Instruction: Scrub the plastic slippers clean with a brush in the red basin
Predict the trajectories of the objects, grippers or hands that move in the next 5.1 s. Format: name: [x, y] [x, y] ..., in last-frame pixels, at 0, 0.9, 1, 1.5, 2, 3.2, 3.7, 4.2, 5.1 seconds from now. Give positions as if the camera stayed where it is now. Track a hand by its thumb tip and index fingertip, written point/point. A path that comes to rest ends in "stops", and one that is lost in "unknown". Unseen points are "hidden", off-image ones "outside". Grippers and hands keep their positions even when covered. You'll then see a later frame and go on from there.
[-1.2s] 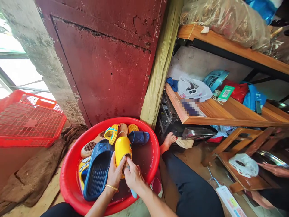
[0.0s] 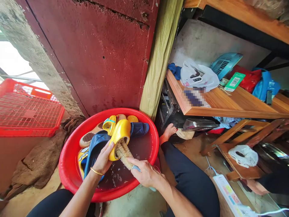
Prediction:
scrub brush with light blue handle: [129, 160] [132, 168] [132, 168] [139, 156] [138, 157] [141, 157] [140, 156] [141, 127] [132, 126]
plain yellow closed-toe slipper: [120, 137] [126, 140] [126, 140] [121, 127] hidden [128, 134] [128, 134] [130, 125] [133, 123]
large navy blue slide slipper: [96, 153] [96, 153] [96, 153] [96, 153] [96, 153] [96, 155] [96, 155] [94, 141] [112, 137]
left hand: [116, 143]/[119, 137] [126, 150]/[123, 140] [126, 151]/[124, 140] [115, 128]/[118, 127] unknown
right hand: [133, 171]/[127, 158] [143, 180]/[132, 175] [144, 180]/[134, 176] [151, 173]/[141, 162] [150, 173]/[140, 162] [146, 173]/[142, 156] [146, 170]/[141, 156] [143, 132]/[141, 124] [135, 131]/[131, 126]

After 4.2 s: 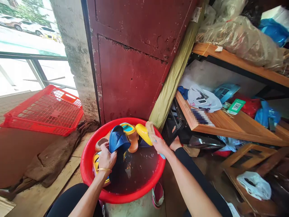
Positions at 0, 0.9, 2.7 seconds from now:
scrub brush with light blue handle: [153, 136] [142, 135] [143, 153]
plain yellow closed-toe slipper: [144, 133] [144, 132] [146, 140]
large navy blue slide slipper: [118, 142] [131, 136] [125, 145]
left hand: [115, 150]/[110, 144] [121, 156]/[117, 146] [119, 162]/[118, 160]
right hand: [154, 141]/[153, 134] [145, 140]/[142, 135] [151, 165]/[145, 157]

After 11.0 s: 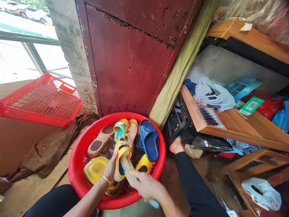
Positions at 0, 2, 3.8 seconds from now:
scrub brush with light blue handle: [131, 174] [135, 171] [143, 168]
yellow cartoon slide slipper: [122, 158] [128, 162] [137, 129]
yellow cartoon slide slipper: [101, 174] [101, 174] [115, 168]
left hand: [120, 153]/[128, 154] [125, 152]/[126, 155] [118, 163]/[116, 158]
right hand: [135, 183]/[127, 181] [140, 181]/[137, 180] [149, 183]/[144, 169]

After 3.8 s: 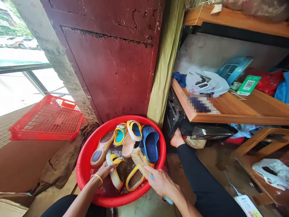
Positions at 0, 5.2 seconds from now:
scrub brush with light blue handle: [143, 166] [125, 165]
yellow cartoon slide slipper: [115, 169] [113, 136]
tan slipper with brown tread: [102, 148] [117, 168]
left hand: [120, 164]/[118, 161] [119, 173]/[117, 160]
right hand: [150, 178]/[144, 167] [131, 177]/[125, 168]

